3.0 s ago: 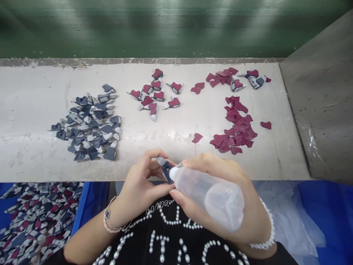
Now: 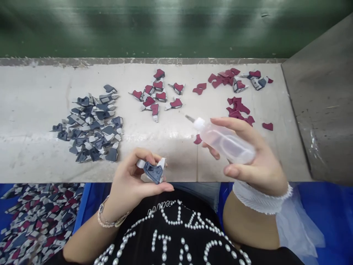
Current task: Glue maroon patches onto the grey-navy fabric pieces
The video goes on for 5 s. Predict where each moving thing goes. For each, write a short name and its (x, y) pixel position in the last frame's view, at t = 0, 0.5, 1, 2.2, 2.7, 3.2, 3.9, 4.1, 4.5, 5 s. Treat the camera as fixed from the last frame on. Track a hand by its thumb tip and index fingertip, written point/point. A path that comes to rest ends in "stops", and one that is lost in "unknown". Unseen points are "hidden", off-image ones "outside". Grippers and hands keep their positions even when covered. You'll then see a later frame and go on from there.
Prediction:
clear plastic glue bottle: (226, 143) (174, 119) stops
grey-navy fabric piece: (153, 170) (150, 154) (163, 155) (175, 156) (176, 162) (174, 158) (170, 166) (171, 169) (175, 169) (174, 172)
maroon patch: (197, 139) (202, 141) (205, 141) (177, 159) (177, 165) (172, 160) hidden hidden hidden hidden
left hand: (173, 187)/(152, 165) (167, 164)/(155, 151) (176, 165)/(164, 153) (178, 165)/(173, 156) (178, 171)/(174, 163) (174, 166)/(168, 160) (176, 172)/(170, 169) (172, 172)/(170, 169) (177, 173)/(174, 171) (177, 177)/(171, 176)
right hand: (216, 168)/(212, 125) (173, 128)/(170, 110) (196, 142)/(193, 144) (180, 158)/(187, 155) (179, 162)/(181, 163) (179, 159)/(173, 158) (183, 169)/(169, 170) (181, 172)/(168, 171) (179, 174)/(174, 175) (180, 177)/(170, 170)

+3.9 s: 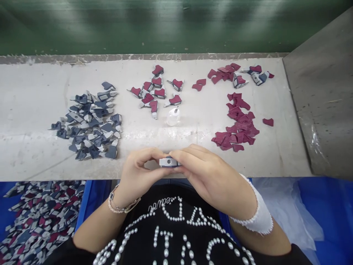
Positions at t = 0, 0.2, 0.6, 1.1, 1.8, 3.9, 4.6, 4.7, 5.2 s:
clear plastic glue bottle: (174, 116) (174, 116) (174, 116) (174, 116) (174, 116) (204, 132) (207, 160) (207, 160) (207, 168)
grey-navy fabric piece: (169, 162) (169, 165) (173, 164) (172, 167) (159, 153) (156, 94) stops
maroon patch: hidden hidden hidden hidden (157, 156) (155, 94) stops
left hand: (175, 168)/(169, 165) (171, 169)/(169, 166) (176, 170)/(173, 167) (176, 173)/(170, 172) (165, 161)/(161, 142) unknown
right hand: (181, 165)/(168, 166) (180, 167)/(166, 167) (178, 170)/(173, 171) (178, 172)/(169, 167) (188, 159)/(205, 166) (198, 125)/(193, 134) (175, 165)/(190, 155) (175, 165)/(189, 155) (174, 169)/(187, 155)

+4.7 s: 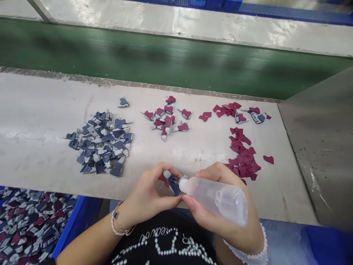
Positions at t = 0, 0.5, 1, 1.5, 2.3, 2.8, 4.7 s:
clear plastic glue bottle: (215, 198) (215, 207) (216, 215) (217, 216) (223, 216) hidden (249, 219)
right hand: (184, 197)/(198, 189) (182, 201)/(197, 189) (181, 207)/(200, 199) (180, 212)/(203, 206) (185, 208)/(202, 199) unknown

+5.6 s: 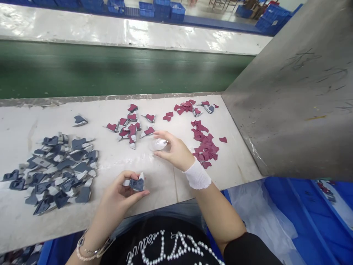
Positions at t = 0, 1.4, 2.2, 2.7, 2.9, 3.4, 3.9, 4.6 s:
clear plastic glue bottle: (159, 144) (172, 149) (161, 161) stops
grey-navy fabric piece: (136, 183) (166, 158) (153, 165) (148, 184) (151, 184) (151, 185) (148, 195) (150, 197)
maroon patch: hidden (173, 174) (168, 177) (152, 195) (151, 189) (152, 186) (150, 197) (152, 200)
left hand: (148, 188)/(137, 179) (172, 163)/(167, 153) (162, 167)/(153, 162) (156, 190)/(145, 182) (157, 193)/(150, 182) (155, 194)/(150, 184) (154, 204)/(149, 195) (155, 206)/(152, 195)
right hand: (157, 151)/(155, 134) (174, 169)/(174, 173) (165, 167)/(165, 176) (159, 189)/(158, 193) (159, 184)/(160, 188) (157, 182)/(162, 186) (152, 189)/(152, 195) (155, 190)/(154, 198)

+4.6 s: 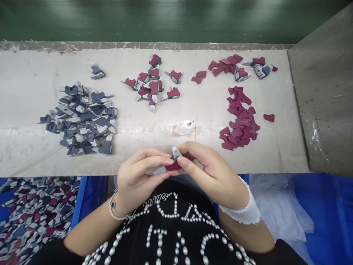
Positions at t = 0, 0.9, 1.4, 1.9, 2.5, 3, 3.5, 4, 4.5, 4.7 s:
clear plastic glue bottle: (184, 128) (184, 128) (184, 128) (184, 128) (184, 128) (185, 125) (214, 120) (225, 141) (241, 190) (237, 206)
grey-navy fabric piece: (170, 163) (171, 164) (169, 169) (170, 167) (156, 135) (140, 119) (127, 105) stops
maroon patch: (173, 166) (171, 169) (172, 171) (173, 173) hidden hidden (125, 103) stops
grey-navy fabric piece: hidden hidden hidden hidden hidden hidden (83, 84) (154, 147) (174, 168) (175, 169)
left hand: (174, 172)/(173, 161) (173, 176)/(166, 166) (177, 178)/(176, 175) (178, 175)/(173, 171) (160, 140)/(157, 141) (109, 100)/(107, 95) (95, 80)/(96, 81) (162, 164)/(155, 134) (185, 184)/(173, 161) (187, 187)/(173, 160)
right hand: (177, 157)/(174, 164) (179, 168)/(165, 148) (179, 176)/(164, 161) (183, 169)/(165, 161) (184, 152)/(178, 143) (177, 131)/(175, 124) (218, 123)/(206, 112) (263, 130)/(213, 132) (201, 194)/(212, 171) (192, 195)/(209, 180)

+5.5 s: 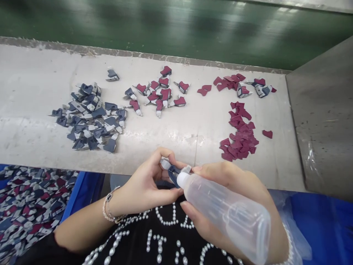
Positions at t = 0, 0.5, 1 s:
right hand: (184, 195)/(200, 191) (180, 195)/(199, 194) (182, 202)/(196, 193)

